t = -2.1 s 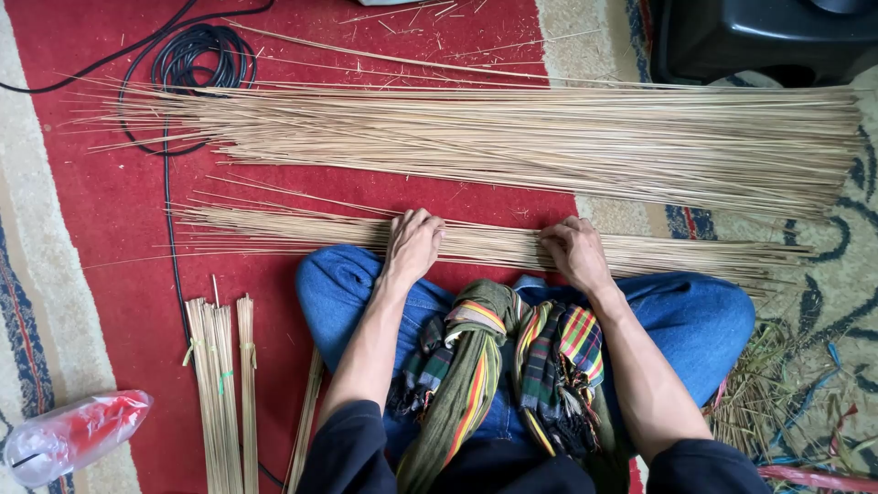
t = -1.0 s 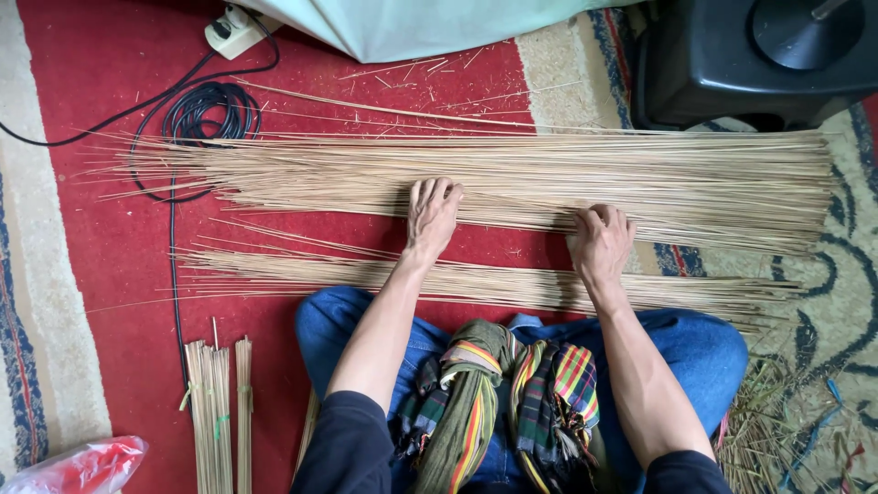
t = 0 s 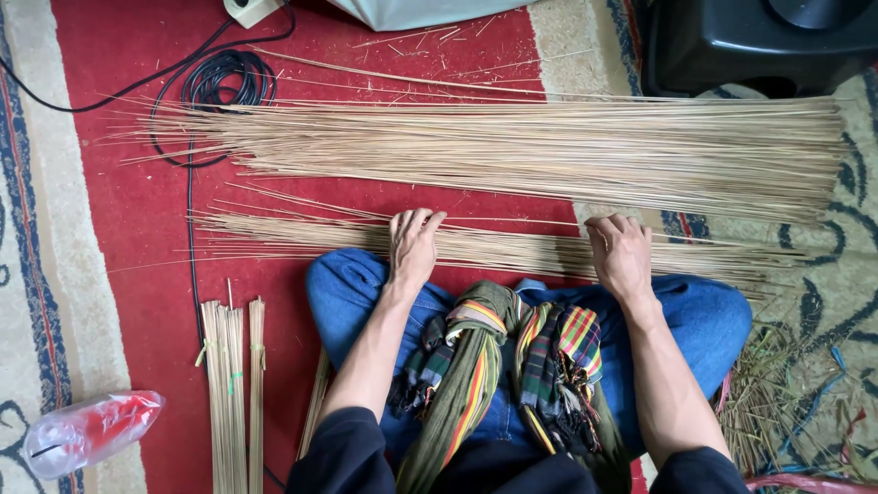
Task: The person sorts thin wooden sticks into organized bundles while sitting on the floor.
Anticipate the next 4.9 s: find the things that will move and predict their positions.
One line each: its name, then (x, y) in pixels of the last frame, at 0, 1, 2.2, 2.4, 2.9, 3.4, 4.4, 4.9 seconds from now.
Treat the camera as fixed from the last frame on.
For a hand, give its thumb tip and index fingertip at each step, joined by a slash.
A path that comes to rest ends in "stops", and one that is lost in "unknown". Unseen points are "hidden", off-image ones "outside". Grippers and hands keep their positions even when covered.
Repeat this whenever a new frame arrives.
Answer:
thin wooden stick: (513, 220) (503, 235) (495, 226) (496, 215) (503, 228) (502, 211) (504, 230) (507, 232)
left hand: (431, 227)/(445, 215) (452, 233)/(458, 231) (435, 223)/(441, 221) (433, 220)/(439, 214) (435, 224)/(443, 222) (424, 216)/(436, 211) (454, 235)/(458, 232) (486, 243)/(490, 241)
right hand: (586, 230)/(585, 226) (544, 249)/(541, 245) (553, 240)/(554, 235) (552, 232)/(552, 228) (588, 245)/(585, 242) (576, 229)/(573, 227) (583, 242)/(578, 238) (544, 245)/(538, 241)

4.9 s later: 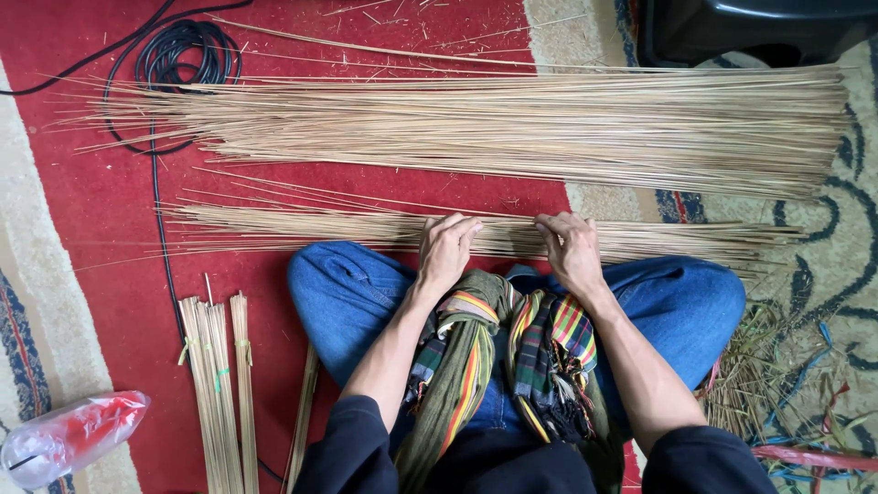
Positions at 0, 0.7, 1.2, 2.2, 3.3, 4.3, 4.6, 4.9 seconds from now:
thin wooden stick: (499, 215) (502, 221) (496, 220) (493, 220) (505, 242) (498, 212) (499, 209) (504, 205)
left hand: (477, 227)/(482, 225) (491, 235)/(494, 235) (468, 230)/(478, 228) (454, 228)/(456, 230) (495, 244)/(498, 242) (434, 225)/(447, 221) (441, 226)/(449, 223) (454, 205)/(455, 189)
right hand: (537, 227)/(531, 223) (539, 238)/(533, 235) (544, 236)/(539, 231) (562, 239)/(556, 236) (539, 247)/(536, 250) (597, 236)/(601, 233) (567, 236)/(569, 230) (554, 206)/(563, 198)

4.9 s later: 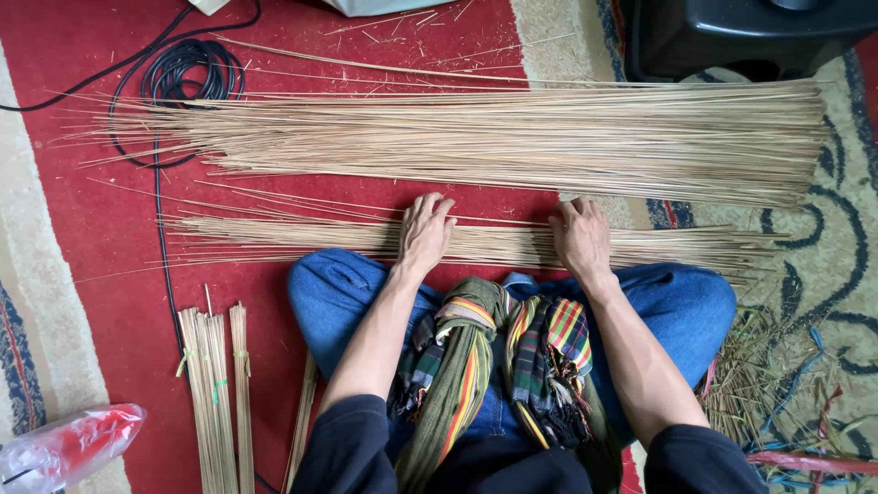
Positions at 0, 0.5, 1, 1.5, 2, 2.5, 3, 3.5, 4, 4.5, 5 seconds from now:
thin wooden stick: hidden (503, 186) (506, 201) (508, 211) (497, 215) (489, 219) (491, 199) (489, 197) (489, 204) (493, 222) (498, 220)
left hand: (451, 219)/(452, 204) (462, 208)/(459, 184) (448, 198)/(453, 193) (448, 212)/(453, 206) (391, 219)/(397, 214) (411, 222)/(417, 218) (395, 220)/(408, 212) (392, 213)/(402, 200) (398, 215)/(410, 200) (438, 222)/(441, 214) (423, 224)/(424, 223)
right hand: (550, 220)/(559, 213) (549, 209)/(554, 192) (566, 208)/(572, 209) (574, 220)/(574, 218) (605, 229)/(604, 226) (556, 231)/(559, 231) (579, 218)/(582, 225) (577, 219)/(579, 224) (577, 221)/(578, 225) (538, 238)/(539, 236) (582, 231)/(582, 226)

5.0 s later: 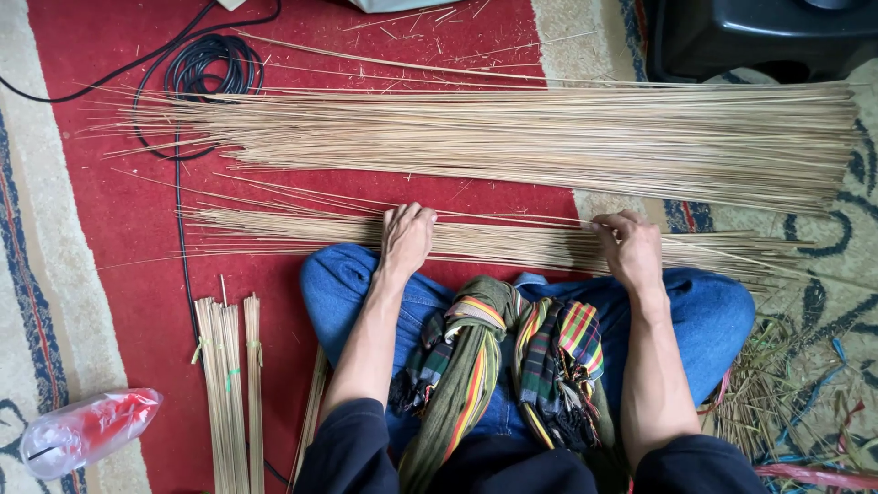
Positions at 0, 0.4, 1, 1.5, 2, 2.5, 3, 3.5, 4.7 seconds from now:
left hand: (432, 217)/(433, 217) (413, 221)/(427, 215) (415, 227)/(427, 217) (407, 230)/(415, 214) (415, 223)/(414, 210) (448, 219)/(440, 225) (429, 212)/(428, 222) (443, 219)/(435, 223) (450, 231)/(446, 232)
right hand: (592, 228)/(592, 223) (604, 228)/(606, 224) (602, 228)/(604, 226) (621, 220)/(624, 216) (615, 221)/(616, 217) (547, 230)/(549, 228) (609, 223)/(611, 222) (590, 229)/(592, 228) (553, 241)/(553, 236)

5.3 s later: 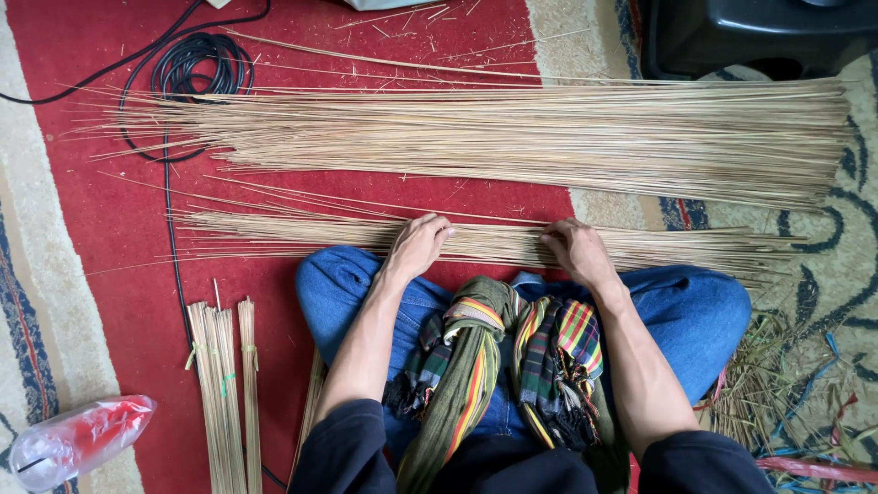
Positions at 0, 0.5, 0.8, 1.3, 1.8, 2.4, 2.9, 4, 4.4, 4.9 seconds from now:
right hand: (543, 241)/(542, 235) (553, 235)/(554, 231) (562, 232)/(562, 230) (568, 235)/(560, 230) (554, 239)/(544, 237) (559, 234)/(555, 232) (575, 236)/(574, 231) (554, 228)/(551, 226) (566, 231)/(568, 229) (601, 227)/(604, 225)

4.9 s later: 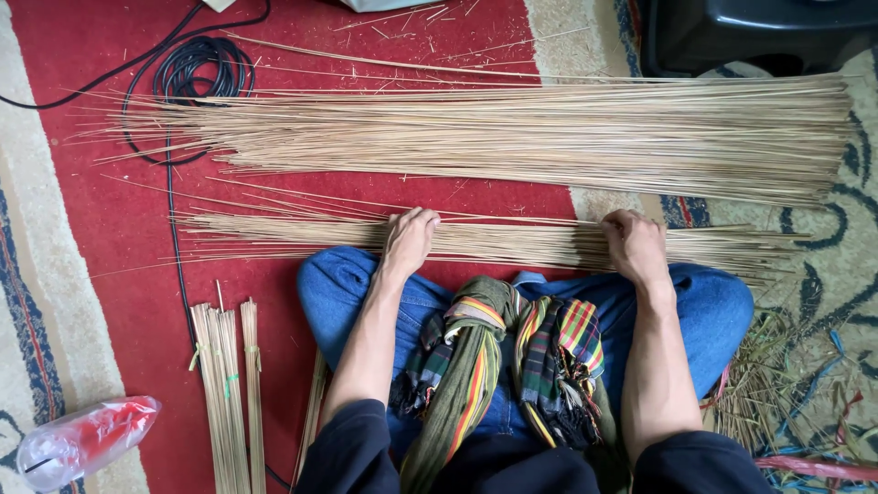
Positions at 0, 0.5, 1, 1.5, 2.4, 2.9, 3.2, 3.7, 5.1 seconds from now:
thin wooden stick: hidden hidden hidden hidden (514, 183) (515, 182) (516, 171) (501, 199) (488, 190)
left hand: (435, 221)/(439, 222) (448, 230)/(450, 229) (443, 237)/(446, 233) (447, 211)/(449, 203) (444, 172)/(445, 166) (448, 184)/(444, 167) (450, 178)/(440, 166) (422, 205)/(415, 201) (414, 203)/(417, 199)
right hand: (601, 226)/(603, 224) (550, 242)/(549, 235) (557, 249)/(561, 241) (571, 196)/(577, 193) (596, 184)/(599, 184) (609, 185)/(606, 191) (610, 192)/(611, 189) (601, 198)/(600, 196) (564, 210)/(569, 209)

